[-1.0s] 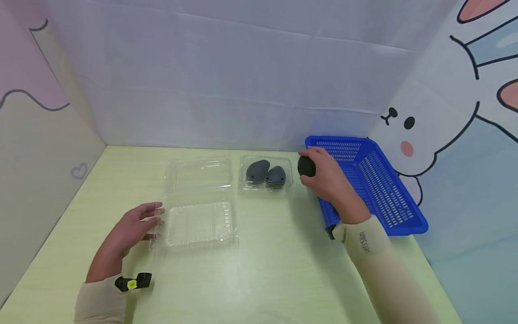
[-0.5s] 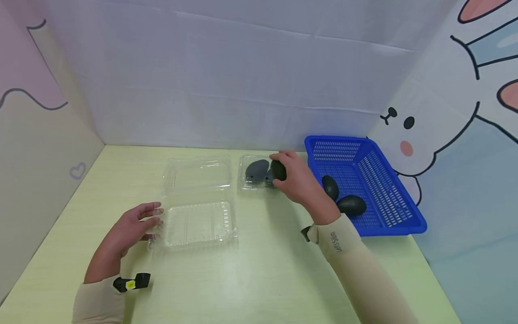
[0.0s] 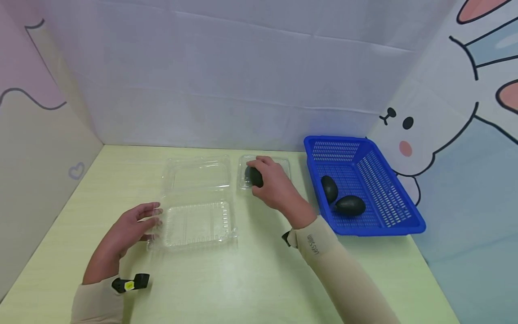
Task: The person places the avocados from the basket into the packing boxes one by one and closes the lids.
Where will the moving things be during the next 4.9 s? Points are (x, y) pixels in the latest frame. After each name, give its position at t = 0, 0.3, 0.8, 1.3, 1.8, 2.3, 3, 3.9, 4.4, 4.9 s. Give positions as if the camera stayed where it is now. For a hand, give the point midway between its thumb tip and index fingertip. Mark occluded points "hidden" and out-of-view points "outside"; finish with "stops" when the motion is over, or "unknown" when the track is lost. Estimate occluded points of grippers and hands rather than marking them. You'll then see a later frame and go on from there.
dark green avocado: (255, 176) (244, 183) (224, 196) (215, 202) (212, 203) (210, 205) (210, 204) (209, 206) (206, 216) (206, 216)
right hand: (249, 176) (237, 182) (218, 195) (209, 204) (207, 207) (206, 208) (206, 209) (207, 211) (224, 202) (272, 184)

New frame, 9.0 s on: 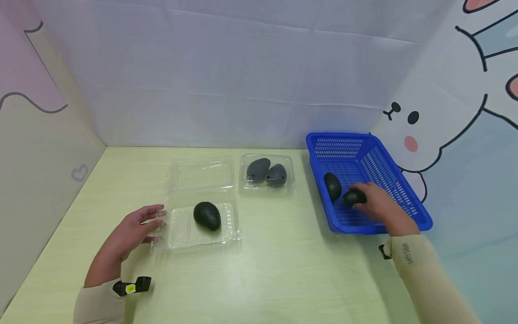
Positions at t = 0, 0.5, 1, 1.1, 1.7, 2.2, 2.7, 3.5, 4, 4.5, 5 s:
dark green avocado: (355, 197) (363, 178) (351, 162) (348, 160) (326, 152) (294, 156) (262, 164) (227, 189) (217, 195) (214, 203) (210, 210)
right hand: (350, 196) (358, 175) (346, 159) (342, 157) (320, 150) (289, 155) (255, 166) (221, 194) (212, 200) (209, 208) (206, 213)

